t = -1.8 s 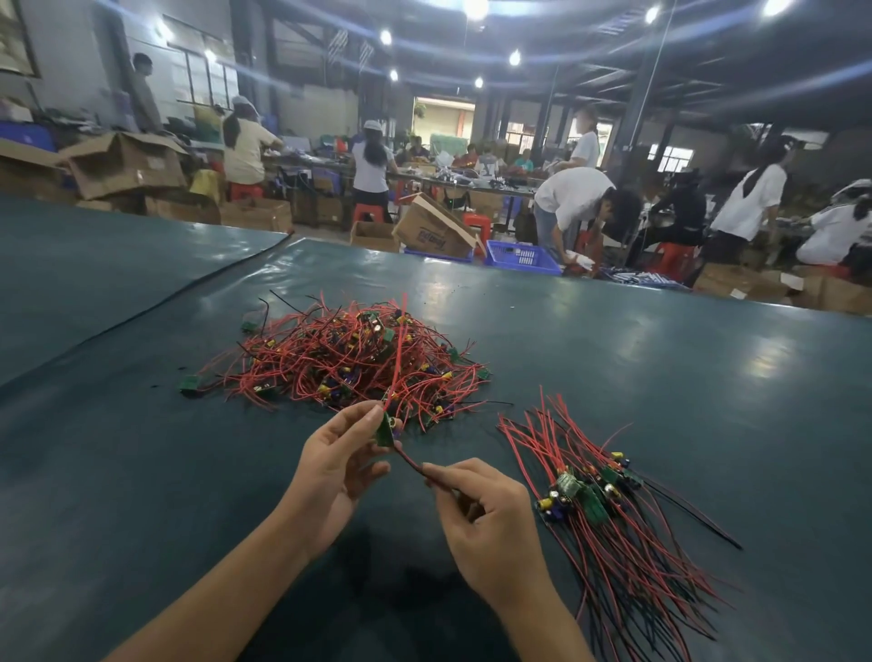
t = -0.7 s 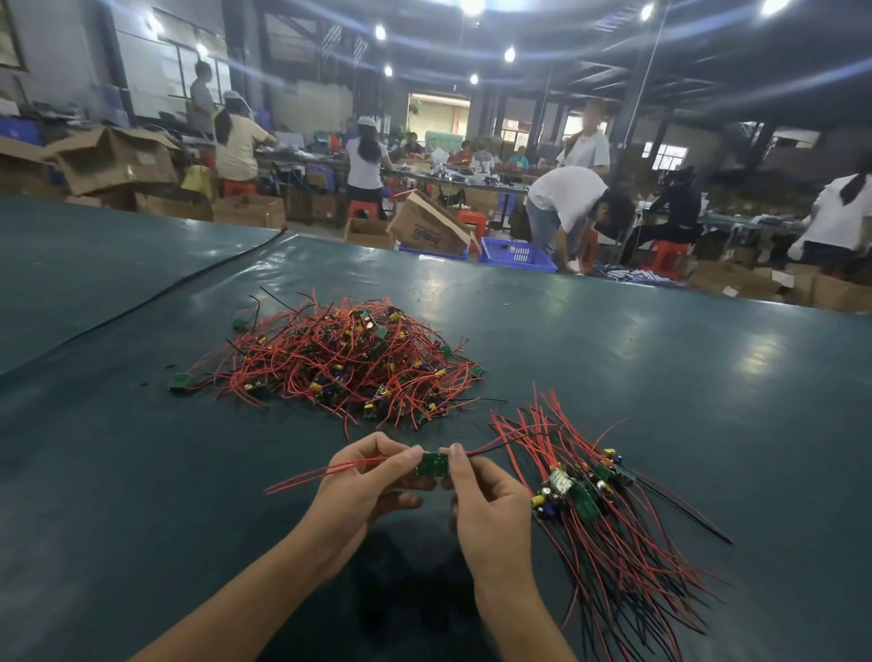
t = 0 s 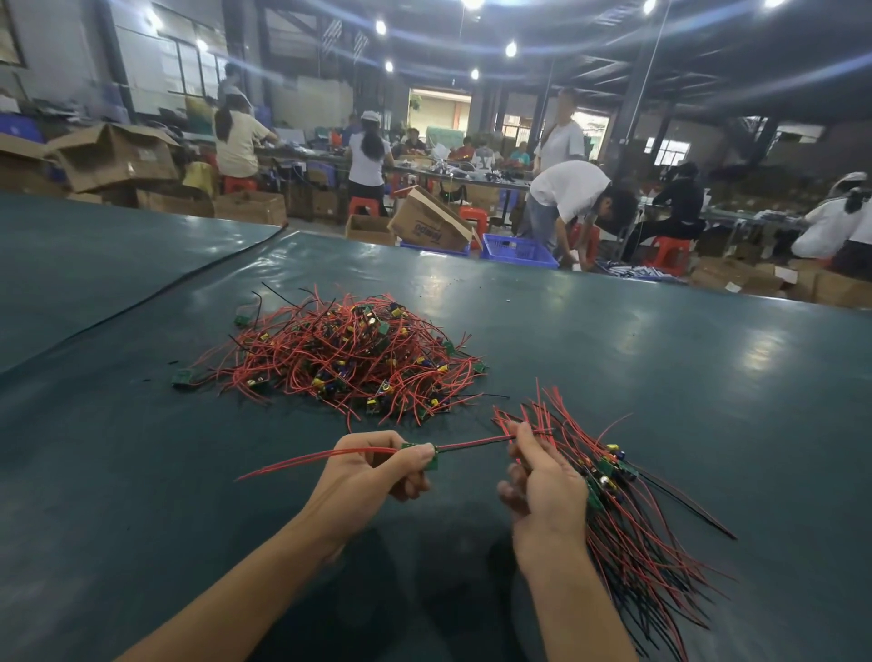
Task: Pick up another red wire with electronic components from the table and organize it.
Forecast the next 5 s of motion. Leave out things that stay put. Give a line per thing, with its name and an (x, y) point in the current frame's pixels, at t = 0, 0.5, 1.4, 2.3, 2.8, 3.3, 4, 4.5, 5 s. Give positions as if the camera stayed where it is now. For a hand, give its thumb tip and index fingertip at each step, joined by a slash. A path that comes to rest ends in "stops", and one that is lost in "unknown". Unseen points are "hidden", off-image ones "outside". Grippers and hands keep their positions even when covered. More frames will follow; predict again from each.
red wire with green circuit board: (426, 456) (427, 458) (382, 415) (425, 465) (430, 445) (429, 451) (434, 455) (437, 462) (534, 476)
left hand: (438, 449)/(424, 477) (439, 452)/(437, 475) (379, 407)/(398, 426) (431, 436)/(454, 486) (430, 439)/(442, 467) (433, 443)/(413, 474) (435, 450)/(426, 475) (451, 481)/(450, 449) (435, 479)/(442, 465)
right hand: (511, 427)/(503, 429) (445, 436)/(430, 456) (547, 417)/(493, 421) (436, 448)/(426, 466) (451, 439)/(430, 439) (536, 427)/(520, 426) (518, 426)/(502, 429) (441, 441)/(425, 461) (515, 455)/(534, 455)

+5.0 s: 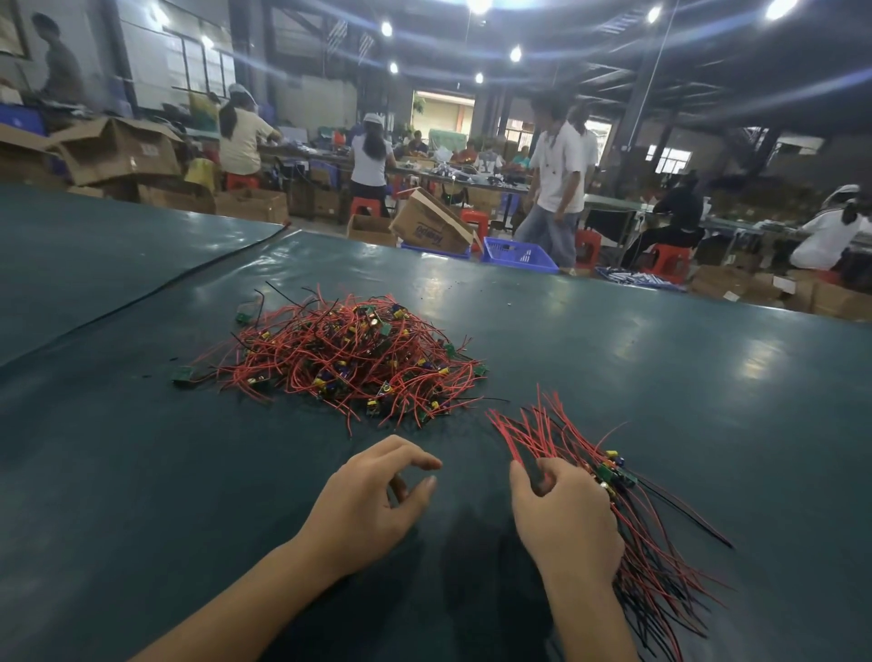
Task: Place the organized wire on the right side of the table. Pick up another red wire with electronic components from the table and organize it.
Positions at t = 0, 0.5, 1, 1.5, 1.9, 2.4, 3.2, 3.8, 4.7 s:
red wire with green circuit board: (534, 480) (527, 500) stops
red wire with green circuit board: hidden hidden (425, 417) (432, 443) (430, 467) (433, 459) (441, 469) (429, 464) (371, 417)
left hand: (436, 482)/(443, 468) (411, 467)/(419, 459) (399, 458)/(408, 453) (402, 457)/(409, 455) (404, 432)/(408, 453) (420, 440)/(438, 449) (440, 460)/(439, 486) (433, 451)/(428, 480) (366, 395)/(382, 419)
right hand: (516, 459)/(534, 460) (430, 437)/(438, 407) (412, 443)/(421, 440) (427, 438)/(428, 435) (441, 454)/(440, 420) (450, 450)/(488, 420) (443, 453)/(431, 459) (514, 433)/(506, 443) (514, 423)/(465, 430)

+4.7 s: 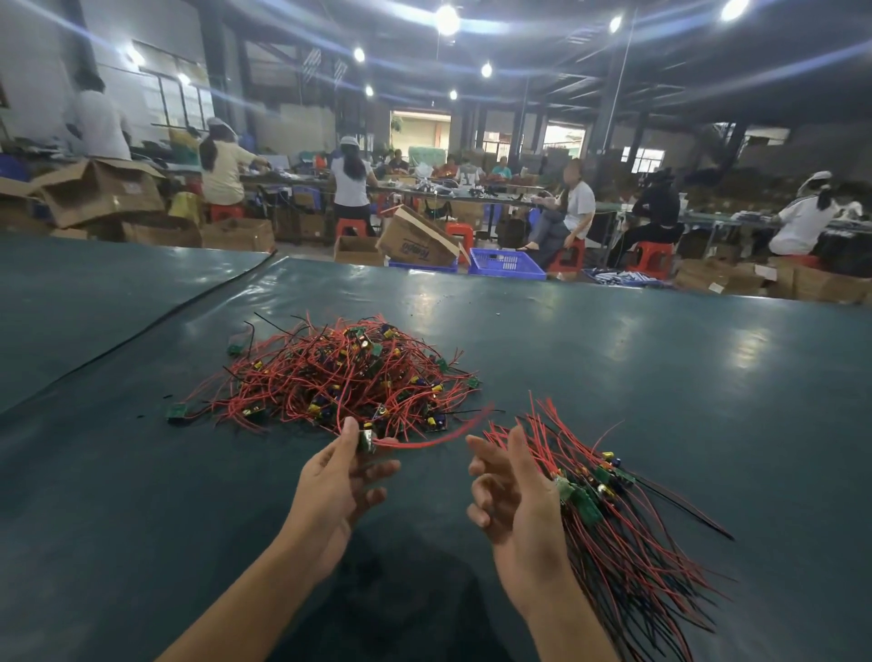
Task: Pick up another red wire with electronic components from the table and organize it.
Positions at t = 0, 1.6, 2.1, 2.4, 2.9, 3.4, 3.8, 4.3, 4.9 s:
red wire with green circuit board: (367, 440) (413, 475) (412, 477) (406, 471) (385, 462) (406, 470) (416, 490) (547, 482) (540, 492)
right hand: (505, 435)/(459, 445) (467, 454)/(460, 474) (446, 453)/(426, 462) (514, 434)/(498, 438) (436, 450)/(415, 492) (493, 435)/(473, 435) (424, 462)/(414, 514) (566, 468)/(533, 478) (558, 449)/(523, 452)

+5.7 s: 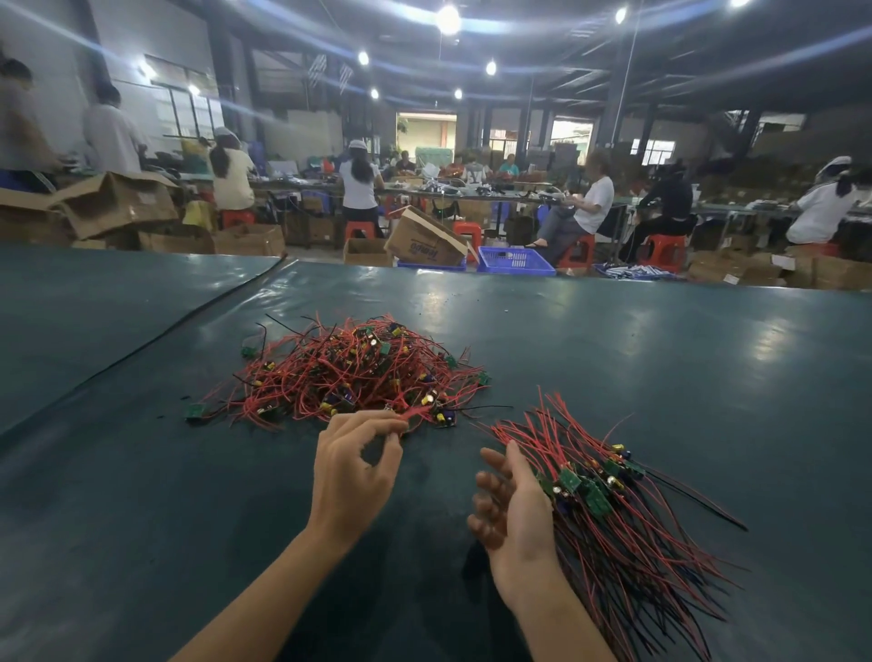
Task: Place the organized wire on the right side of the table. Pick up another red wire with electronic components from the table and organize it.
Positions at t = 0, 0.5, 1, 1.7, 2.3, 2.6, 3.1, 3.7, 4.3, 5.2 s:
red wire with green circuit board: (433, 405) (464, 458) (476, 464) (432, 452) (445, 474) (451, 477) (439, 460) (433, 457) (431, 450) (426, 465)
left hand: (395, 433)/(408, 427) (421, 479)/(434, 490) (400, 451)/(410, 452) (411, 440)/(432, 441) (448, 458)/(449, 464) (448, 460)/(456, 473) (440, 454)/(445, 463) (442, 455)/(445, 463) (430, 443)/(439, 453) (434, 447)/(456, 443)
right hand: (504, 440)/(475, 452) (470, 446)/(463, 454) (473, 455)/(474, 460) (418, 475)/(427, 439) (446, 458)/(425, 468) (458, 455)/(439, 459) (494, 439)/(480, 442) (446, 446)/(425, 465) (539, 431)/(534, 434) (443, 451)/(422, 472)

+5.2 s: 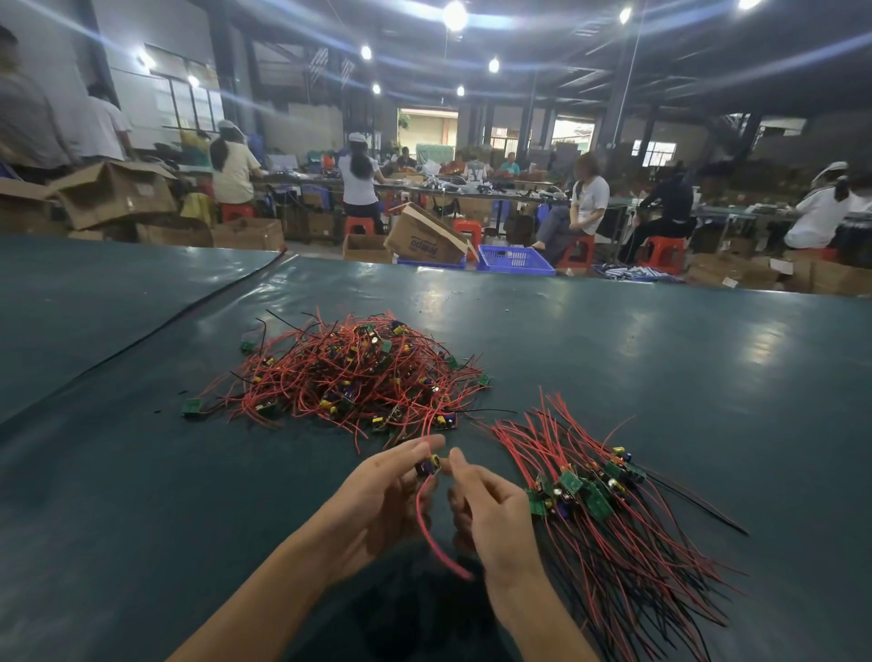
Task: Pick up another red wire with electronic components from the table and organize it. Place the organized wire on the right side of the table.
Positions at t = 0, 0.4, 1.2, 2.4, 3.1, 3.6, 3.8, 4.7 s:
red wire with green circuit board: (428, 465) (441, 485) (440, 468) (425, 463) (438, 467) (426, 462) (439, 474) (547, 483)
left hand: (436, 448)/(458, 443) (448, 462)/(459, 433) (449, 458)/(457, 504) (436, 448)/(419, 504) (455, 461)/(449, 512) (450, 456)/(443, 494) (464, 495)/(437, 496) (442, 470)/(430, 495)
right hand: (446, 452)/(423, 472) (447, 462)/(439, 474) (456, 449)/(442, 463) (515, 442)/(502, 442) (471, 442)/(442, 458) (460, 439)/(436, 474) (444, 452)/(434, 488) (532, 479)/(549, 453)

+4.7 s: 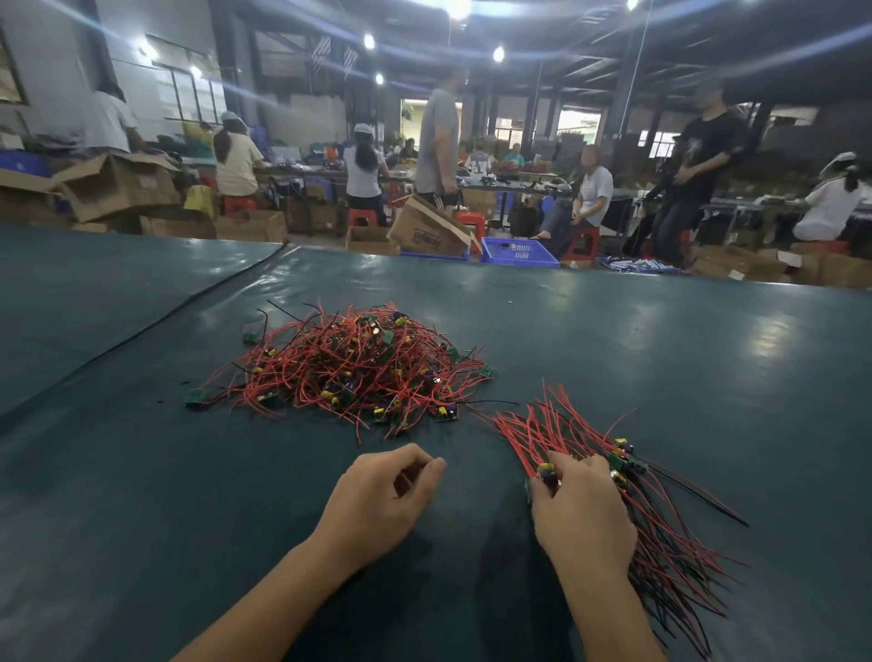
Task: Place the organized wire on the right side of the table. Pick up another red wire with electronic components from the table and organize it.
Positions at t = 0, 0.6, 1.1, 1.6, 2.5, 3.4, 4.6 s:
red wire with green circuit board: hidden hidden hidden (390, 341) (390, 287) (435, 457) (454, 464)
left hand: (442, 460)/(430, 485) (392, 329)/(389, 320) (376, 329)/(380, 354) (409, 348)/(397, 332) (407, 294)/(397, 278) (452, 451)/(456, 448) (465, 463)/(462, 468)
right hand: (533, 470)/(550, 445) (476, 455)/(480, 430) (464, 461)/(465, 433) (461, 462)/(462, 436) (458, 457)/(462, 434) (458, 449)/(442, 464) (517, 433)/(519, 440)

